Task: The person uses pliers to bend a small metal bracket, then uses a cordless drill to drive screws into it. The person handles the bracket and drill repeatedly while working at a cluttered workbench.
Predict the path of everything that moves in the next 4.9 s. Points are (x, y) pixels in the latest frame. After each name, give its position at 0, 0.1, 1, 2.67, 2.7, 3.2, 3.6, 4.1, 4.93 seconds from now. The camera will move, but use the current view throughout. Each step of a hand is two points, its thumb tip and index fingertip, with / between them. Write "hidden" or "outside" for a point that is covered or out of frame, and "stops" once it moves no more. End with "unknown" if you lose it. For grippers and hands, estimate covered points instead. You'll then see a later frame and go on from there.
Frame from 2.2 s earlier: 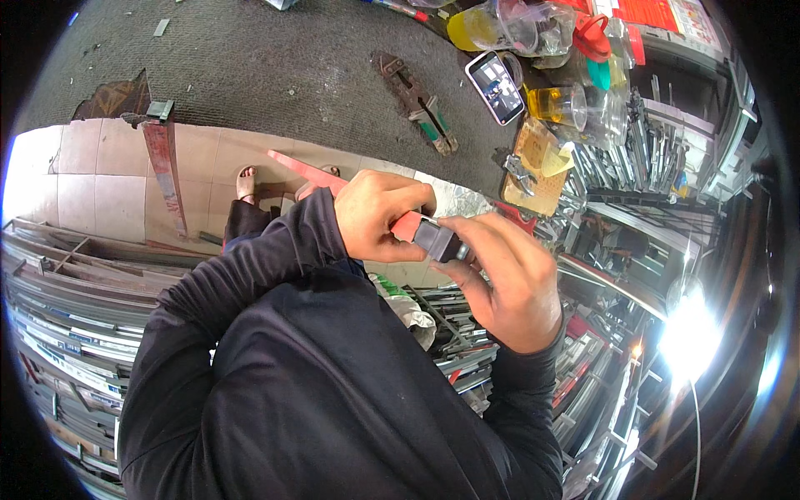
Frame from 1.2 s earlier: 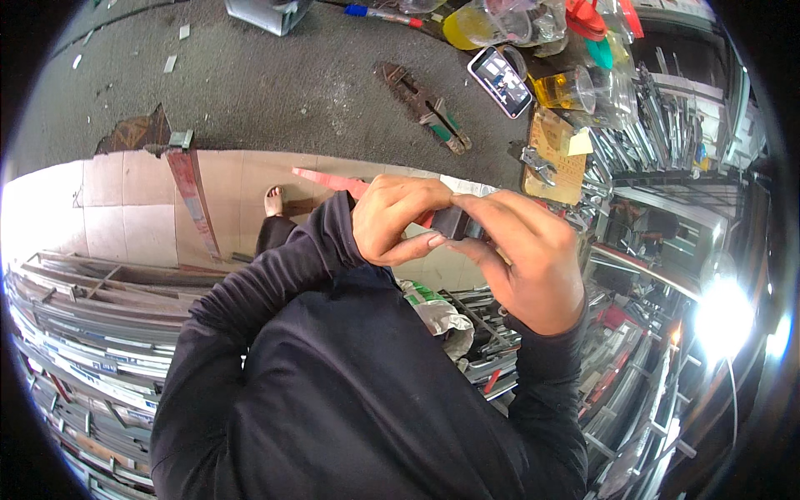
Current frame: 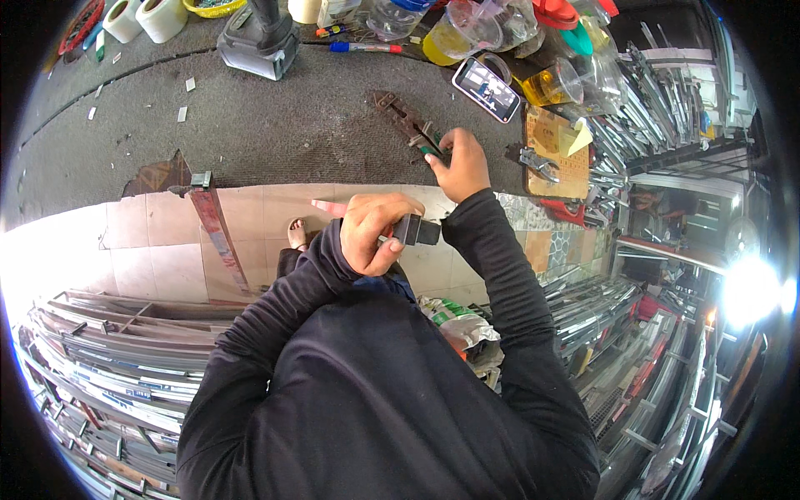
green-handled bolt cutter pliers: (412, 129) (413, 128) (491, 255) (579, 314) (593, 325) (579, 305) (453, 258) (508, 288) (441, 269)
long red square metal tube: (339, 209) (338, 209) (320, 212) (321, 214) (322, 214) (321, 217) (317, 219) (314, 222) (317, 225)
small dark metal bracket: (419, 231) (417, 228) (410, 226) (407, 223) (407, 222) (408, 222) (394, 218) (401, 217) (390, 219)
left hand: (404, 240)/(412, 213) (401, 238)/(409, 212) (396, 239)/(399, 205) stops
right hand: (425, 156)/(447, 139) (425, 156)/(447, 137) (503, 310)/(508, 281) (502, 320)/(512, 292) (506, 326)/(517, 297) (508, 317)/(518, 292) (485, 299)/(495, 279) (486, 310)/(497, 288) (486, 315)/(498, 292)

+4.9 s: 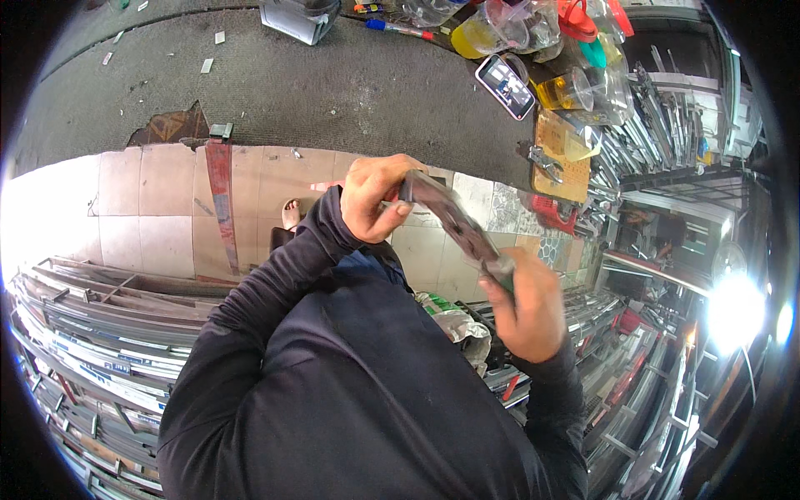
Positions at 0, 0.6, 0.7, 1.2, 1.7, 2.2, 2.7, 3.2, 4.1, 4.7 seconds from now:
green-handled bolt cutter pliers: (465, 232) (472, 223) (604, 292) (523, 247) (625, 261) (476, 214) (523, 217) (515, 191) (445, 220) (448, 223)
long red square metal tube: (335, 186) (328, 188) (333, 187) (384, 192) (367, 185) hidden hidden hidden (379, 183) (349, 189)
small dark metal bracket: (410, 187) (409, 186) (422, 184) (419, 184) (394, 177) (398, 182) (389, 176) (400, 165) (408, 171) (400, 179)
left hand: (412, 207)/(419, 173) (410, 203)/(418, 168) (411, 203)/(418, 168) (409, 202)/(416, 171) (380, 210)/(397, 167) (395, 216)/(401, 167) (379, 194)/(392, 168) (388, 183)/(393, 151) (396, 196)/(401, 163) (399, 193)/(409, 162)
right hand: (498, 287)/(510, 266) (500, 278)/(514, 260) (519, 289)/(528, 269) (499, 277)/(509, 257) (577, 290)/(537, 256) (487, 272)/(496, 251) (491, 262)/(505, 240) (512, 251)/(516, 225) (465, 266)/(481, 250) (467, 284)/(485, 269)

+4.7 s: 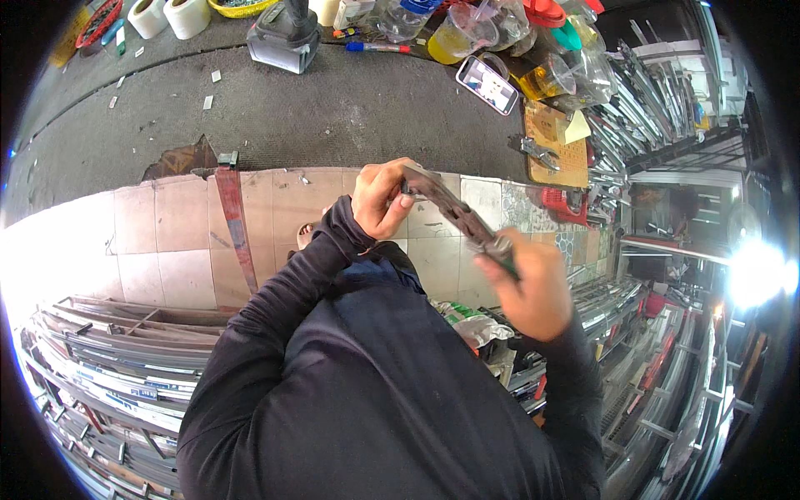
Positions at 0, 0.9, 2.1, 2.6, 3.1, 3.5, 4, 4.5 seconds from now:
green-handled bolt cutter pliers: (460, 216) (570, 228) (455, 190) (466, 206) (575, 221) (599, 218) (538, 218) (467, 220)
long red square metal tube: (364, 197) (325, 211) hidden (336, 206) (338, 207) (334, 208) (338, 209) (362, 204)
small dark metal bracket: (410, 182) (420, 178) (396, 169) (415, 182) (418, 175) (421, 181) (417, 185) (413, 189)
left hand: (411, 195)/(416, 166) (414, 198)/(418, 170) (399, 185)/(400, 150) (420, 193)/(421, 163) (418, 192)/(416, 159) (421, 196)/(419, 162) (416, 200)/(414, 166) (423, 204)/(424, 169)
right hand: (486, 272)/(501, 256) (524, 263)/(530, 236) (486, 244)/(497, 229) (490, 252)/(506, 235) (530, 263)/(537, 244) (528, 262)/(532, 243) (511, 258)/(515, 243) (492, 267)/(504, 249)

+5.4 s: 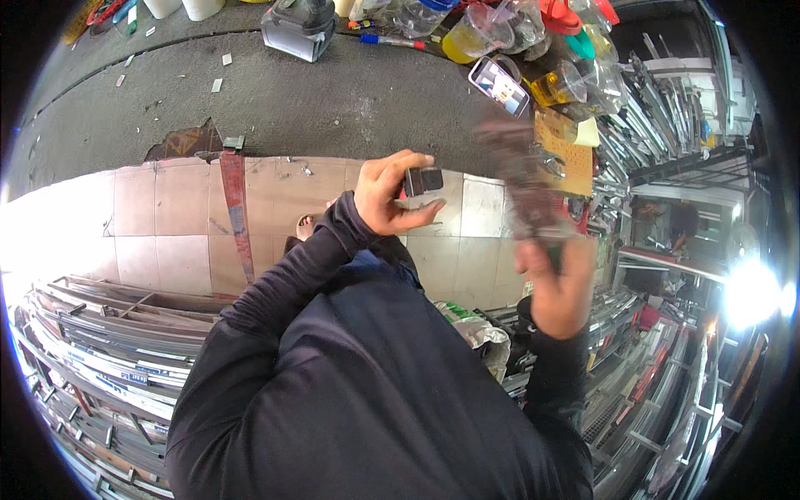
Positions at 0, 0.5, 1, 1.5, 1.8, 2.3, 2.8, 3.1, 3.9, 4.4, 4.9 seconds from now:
green-handled bolt cutter pliers: (530, 194) (577, 229) (618, 279) (580, 266) (648, 281) (503, 234) (501, 246) (499, 241) (622, 327) (541, 252) (664, 298)
long red square metal tube: (400, 190) (430, 199) (429, 208) (430, 208) (429, 210) (366, 206) (378, 199) (381, 199) (377, 201) (366, 197) (427, 192)
small dark metal bracket: (424, 180) (449, 192) (450, 201) (453, 202) (452, 203) (456, 207) (455, 207) (465, 207) (462, 208) (453, 201) (452, 189)
left hand: (438, 203)/(427, 161) (444, 216)/(436, 203) (444, 226)/(438, 212) (442, 228)/(437, 212) (442, 230)/(444, 214) (453, 222)/(446, 202) (457, 211)/(459, 193) (461, 212)/(459, 197) (455, 215)/(455, 199) (453, 208)/(451, 192) (448, 215)/(442, 201)
right hand: (522, 241)/(528, 239) (553, 271)/(554, 256) (545, 307)/(555, 269) (539, 289)/(538, 261) (610, 301)/(593, 278) (502, 285)/(513, 283) (508, 292)/(525, 278) (491, 292)/(506, 287) (534, 317)/(541, 291) (512, 289)/(520, 278) (658, 330)/(620, 281)

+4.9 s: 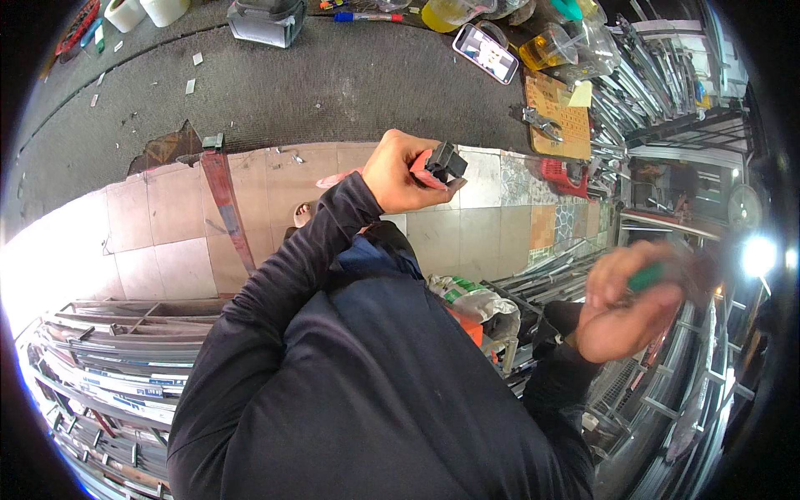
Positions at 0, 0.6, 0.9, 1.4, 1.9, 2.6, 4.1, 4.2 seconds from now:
green-handled bolt cutter pliers: (681, 269) (631, 275) (619, 281) (507, 205) (478, 199) (489, 197) (578, 272) (478, 206)
long red square metal tube: (420, 167) (425, 165) (425, 167) (358, 173) (355, 168) (365, 180) (356, 176) (356, 174)
small dark metal bracket: (446, 162) (448, 161) (447, 163) (450, 172) (449, 176) (460, 178) (447, 171) (446, 170)
left hand: (444, 190)/(437, 176) (442, 186)/(435, 175) (442, 188)/(431, 175) (442, 188)/(429, 178) (443, 192)/(432, 174) (456, 200)/(456, 157) (442, 184)/(433, 167) (441, 184)/(433, 166)
right hand: (676, 304)/(633, 251) (586, 290)/(570, 259) (549, 286)/(550, 259) (501, 259)/(512, 244) (480, 252)/(492, 247) (491, 249)/(490, 248) (529, 265)/(514, 257) (504, 257)/(499, 254)

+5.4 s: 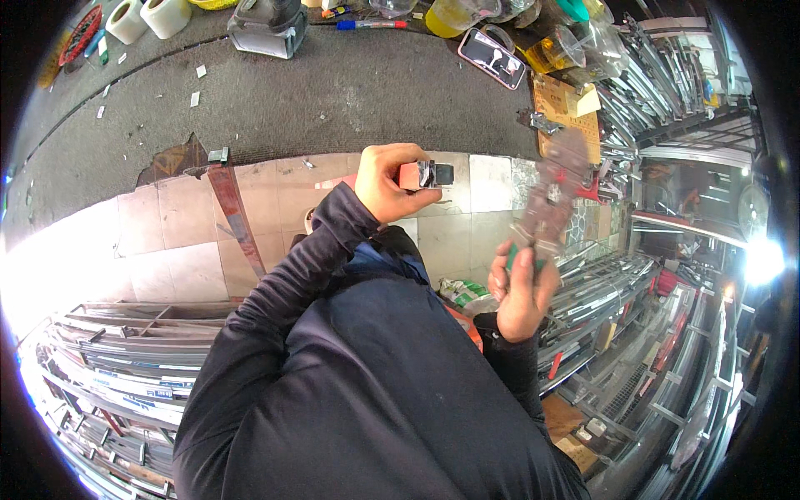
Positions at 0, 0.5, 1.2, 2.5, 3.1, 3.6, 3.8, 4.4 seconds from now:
green-handled bolt cutter pliers: (550, 206) (469, 172) (546, 219) (529, 252) (535, 245) (544, 253) (521, 259) (554, 266)
long red square metal tube: (408, 176) (392, 177) (337, 198) (470, 217) (473, 216) (468, 218) (469, 213) (470, 220)
small dark metal bracket: (436, 175) (413, 169) (415, 234) (508, 237) (517, 233) (515, 242) (497, 246) (514, 254)
left hand: (433, 192)/(425, 168) (416, 188)/(413, 159) (411, 248)/(406, 215) (507, 245)/(505, 229) (516, 242)/(511, 227) (507, 250)/(504, 233) (501, 254)/(497, 234) (507, 256)/(508, 239)
right hand: (521, 251)/(500, 250) (469, 211)/(454, 221) (492, 232)/(494, 214) (538, 265)/(533, 245) (544, 259)/(537, 239) (553, 268)/(548, 252) (537, 276)/(532, 259) (569, 281)/(574, 270)

